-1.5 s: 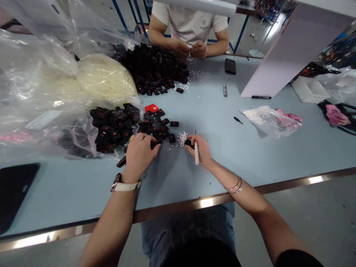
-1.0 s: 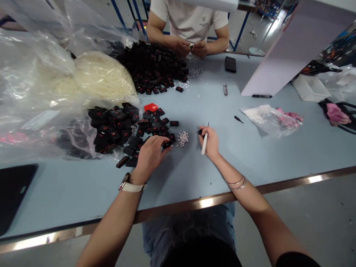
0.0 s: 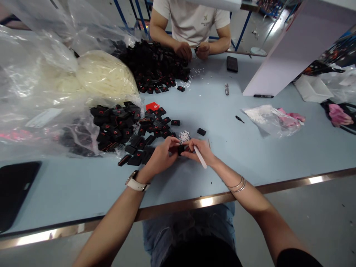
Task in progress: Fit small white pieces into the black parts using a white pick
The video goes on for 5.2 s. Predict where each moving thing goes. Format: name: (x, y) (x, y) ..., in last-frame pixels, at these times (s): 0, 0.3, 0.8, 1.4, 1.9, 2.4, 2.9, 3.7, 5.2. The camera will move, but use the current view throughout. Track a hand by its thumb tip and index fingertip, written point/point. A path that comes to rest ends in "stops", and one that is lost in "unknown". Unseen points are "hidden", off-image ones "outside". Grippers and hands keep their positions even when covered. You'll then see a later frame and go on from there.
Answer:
white pick: (199, 156) (201, 152) (210, 145) (207, 149) (202, 158) (200, 165) (201, 163) (208, 154) (207, 154)
left hand: (177, 152)/(178, 144) (184, 153)/(184, 145) (182, 152)/(181, 151) (182, 152)/(182, 152) (182, 151)/(182, 151) (182, 149)/(179, 149) (183, 151)/(183, 147) (181, 151)/(181, 150) (180, 150)/(179, 149)
right hand: (180, 154)/(193, 152) (182, 149)/(193, 148) (203, 138)/(197, 150) (193, 143)/(194, 153) (184, 154)/(190, 157) (178, 165)/(188, 160) (180, 160)/(187, 155) (194, 149)/(193, 154) (192, 148)/(191, 152)

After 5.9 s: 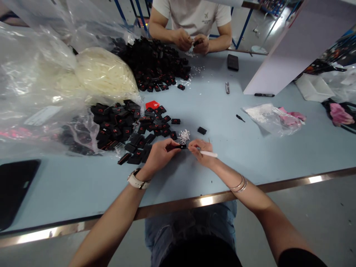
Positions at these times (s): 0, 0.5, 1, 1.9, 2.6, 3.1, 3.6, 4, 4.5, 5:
white pick: (206, 153) (205, 157) (208, 147) (198, 147) (198, 146) (198, 146) (199, 145) (201, 144) (204, 143) (207, 142)
small black plastic part: (180, 147) (182, 147) (174, 143) (185, 154) (187, 154) hidden hidden hidden (185, 146) (183, 145)
left hand: (181, 149)/(179, 148) (183, 148)/(178, 148) (179, 147)/(173, 145) (186, 158)/(180, 154) (189, 158)/(181, 153) (184, 154)/(187, 152) (192, 158)/(193, 154) (192, 157)/(195, 154) (183, 148)/(184, 146) (182, 147)/(183, 144)
right hand: (188, 147)/(189, 151) (188, 151)/(189, 153) (194, 137)/(193, 141) (193, 142)/(191, 144) (195, 143)/(191, 144) (193, 142)/(191, 144) (192, 141)/(192, 142) (193, 139)/(196, 140) (195, 140)/(200, 139) (191, 138)/(202, 139)

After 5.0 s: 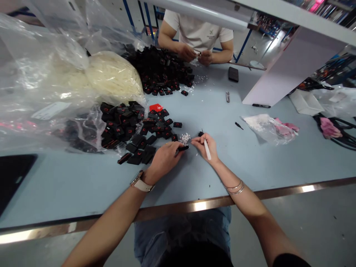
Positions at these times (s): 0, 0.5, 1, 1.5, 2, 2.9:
white pick: (206, 147) (201, 155) (197, 159) (201, 159) (203, 157) (202, 156)
left hand: (182, 151)/(183, 148) (182, 152)/(182, 152) (183, 153)/(182, 154) stops
right hand: (192, 141)/(202, 143) (189, 151)/(197, 151) (188, 152)/(192, 155) (188, 151)/(195, 156) (193, 149)/(198, 152) (187, 149)/(197, 152)

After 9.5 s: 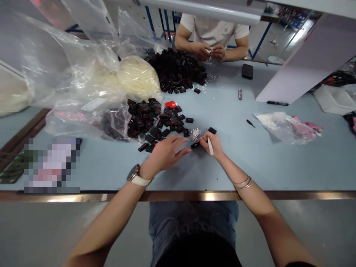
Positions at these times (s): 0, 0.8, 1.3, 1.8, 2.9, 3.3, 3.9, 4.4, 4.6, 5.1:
white pick: (210, 144) (210, 145) (215, 142) (218, 144) (213, 146) (217, 144) (219, 143) (225, 143) (232, 137) (219, 142)
small black plastic part: (195, 145) (196, 143) (193, 144) (191, 145) (191, 145) (192, 144) (192, 145) (192, 148) (192, 150) (184, 143)
left hand: (190, 151)/(187, 142) (195, 146)/(197, 142) (193, 146)/(194, 143) (191, 147)/(193, 144) (192, 147)/(193, 145) (192, 146)/(193, 145) (192, 146)/(193, 145) (195, 151)/(195, 147) (194, 151)/(195, 148) (187, 146)/(185, 144)
right hand: (200, 138)/(206, 142) (200, 139)/(207, 142) (205, 133)/(212, 138) (206, 135)/(203, 147) (199, 136)/(199, 147) (204, 134)/(201, 145) (206, 132)/(204, 144) (218, 128)/(214, 135) (225, 124)/(222, 131) (210, 134)/(215, 138)

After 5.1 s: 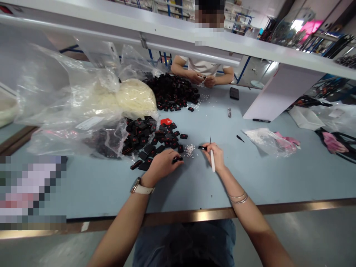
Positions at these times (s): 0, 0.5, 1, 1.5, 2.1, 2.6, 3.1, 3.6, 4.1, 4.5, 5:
white pick: (212, 157) (210, 157) (211, 155) (212, 156) (207, 164) (201, 168) (202, 164) (202, 164) (202, 164) (204, 164) (203, 166)
small black plastic part: (177, 159) (172, 156) (171, 155) (170, 153) (173, 148) hidden hidden hidden hidden hidden hidden
left hand: (181, 161)/(179, 160) (174, 158)/(174, 156) (173, 158)/(175, 154) (167, 147)/(167, 145) (174, 151)/(175, 146) (176, 157)/(180, 151) (180, 158)/(185, 154) (178, 160)/(183, 155) (177, 159)/(183, 154) (177, 156)/(181, 152) (178, 157)/(183, 153)
right hand: (203, 149)/(209, 153) (203, 151)/(207, 153) (205, 152)/(208, 151) (207, 149)/(209, 151) (198, 155)/(202, 161) (193, 158)/(193, 163) (196, 155)/(197, 159) (195, 157)/(198, 159) (198, 157)/(199, 158) (196, 157)/(201, 159) (197, 161)/(198, 162)

